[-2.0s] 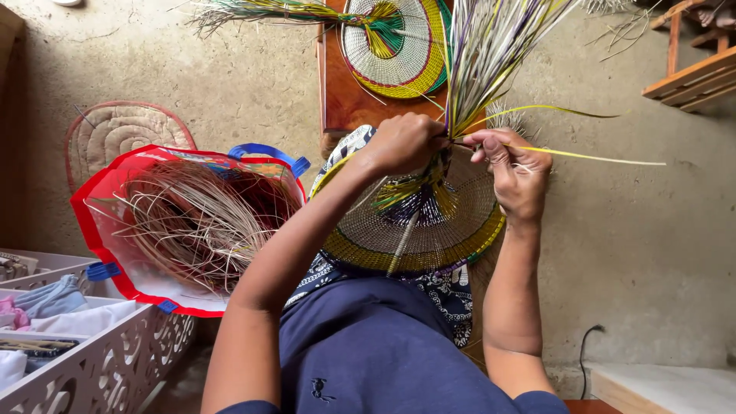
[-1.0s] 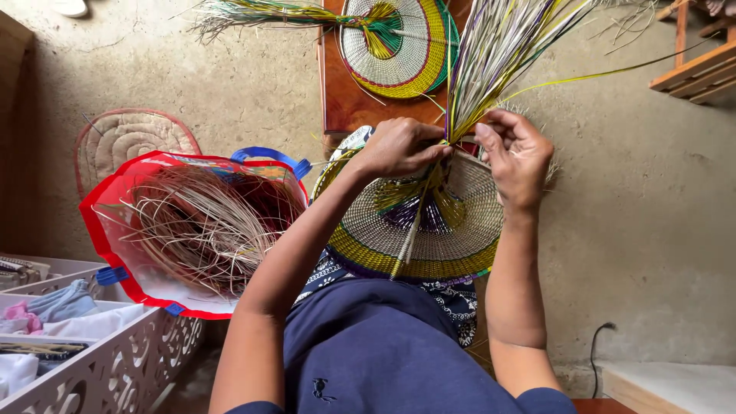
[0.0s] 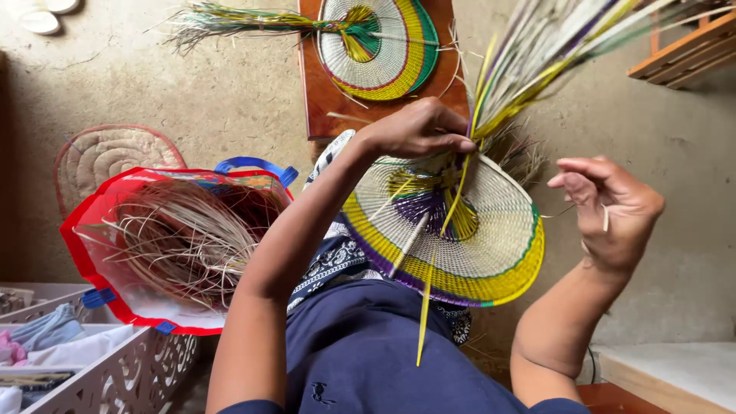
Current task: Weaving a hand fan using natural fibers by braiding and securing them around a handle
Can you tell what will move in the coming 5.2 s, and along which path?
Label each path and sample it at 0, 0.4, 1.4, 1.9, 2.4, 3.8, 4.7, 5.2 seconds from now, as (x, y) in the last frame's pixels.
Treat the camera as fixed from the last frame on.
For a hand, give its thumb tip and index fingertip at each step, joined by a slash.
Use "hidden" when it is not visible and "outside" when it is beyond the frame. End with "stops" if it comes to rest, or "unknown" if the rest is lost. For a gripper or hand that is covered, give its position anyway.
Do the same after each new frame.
yellow, white and purple woven fan: (446, 209) (461, 224) (455, 213) (457, 214) (459, 213) (452, 222) (438, 218) (432, 217)
left hand: (466, 147)/(452, 151) (486, 163)/(496, 161) (487, 144)/(457, 163) (483, 162)/(489, 158) (489, 162)/(482, 166) (471, 160)/(478, 159) (451, 147)/(458, 149) (438, 144)/(450, 142)
right hand: (558, 176)/(558, 163) (518, 145)/(521, 146) (497, 161)/(503, 154) (493, 145)/(494, 147) (487, 138)/(493, 141) (503, 143)/(507, 150) (471, 251)/(475, 260) (470, 138)/(465, 137)

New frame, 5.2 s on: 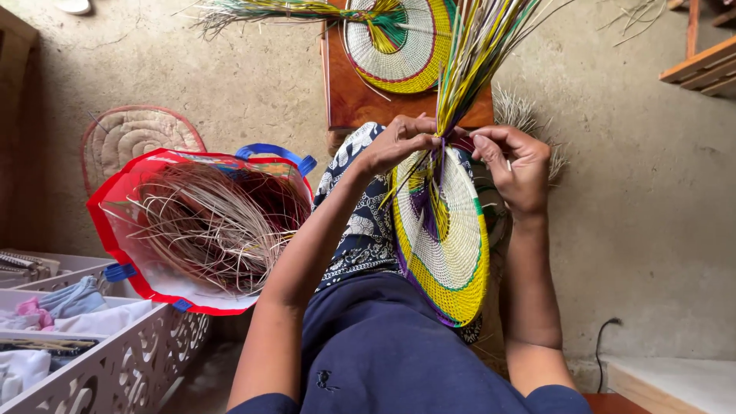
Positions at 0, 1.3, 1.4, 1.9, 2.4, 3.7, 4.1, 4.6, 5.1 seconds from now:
left hand: (444, 141)/(456, 139) (436, 141)/(448, 130) (437, 140)/(449, 129) (436, 142)/(448, 133) (437, 144)/(448, 138) (427, 147)/(434, 141) (430, 144)/(439, 138) (424, 141)/(433, 139) (413, 131)/(419, 143)
right hand: (476, 134)/(471, 134) (477, 112)/(473, 126) (472, 112)/(468, 116) (457, 119)/(458, 123) (477, 129)/(475, 139) (437, 131)/(444, 136) (440, 143)/(444, 144) (433, 132)/(442, 128) (425, 129)/(432, 131)

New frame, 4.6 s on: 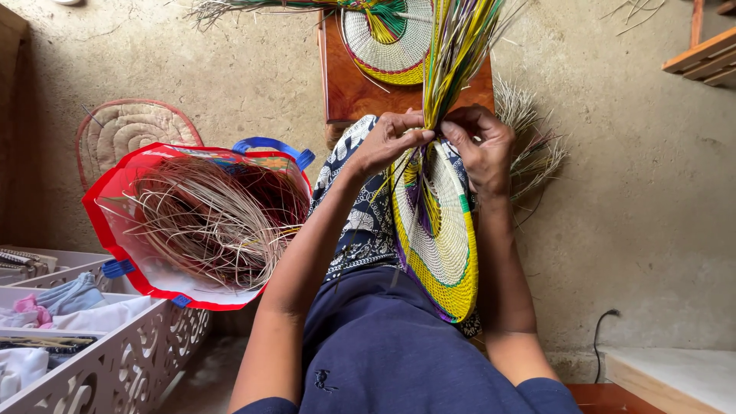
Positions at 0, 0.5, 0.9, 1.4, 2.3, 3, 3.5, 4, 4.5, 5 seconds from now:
yellow, white and purple woven fan: (432, 210) (431, 209) (428, 208) (431, 208) (431, 210) (424, 214) stops
left hand: (432, 134)/(441, 131) (421, 123)/(426, 136) (415, 120)/(422, 138) (421, 127)/(432, 132) (423, 140)/(436, 130) (417, 139)/(426, 132) (415, 140)/(423, 132) (405, 128)/(403, 151) stops
right hand: (441, 125)/(450, 121) (433, 122)/(440, 123) (424, 120)/(433, 120) (430, 129)/(434, 128) (465, 115)/(462, 120) (453, 110)/(450, 125) (423, 116)/(420, 124) (429, 110)/(428, 105) (410, 120)/(413, 113) (405, 125)/(417, 128)

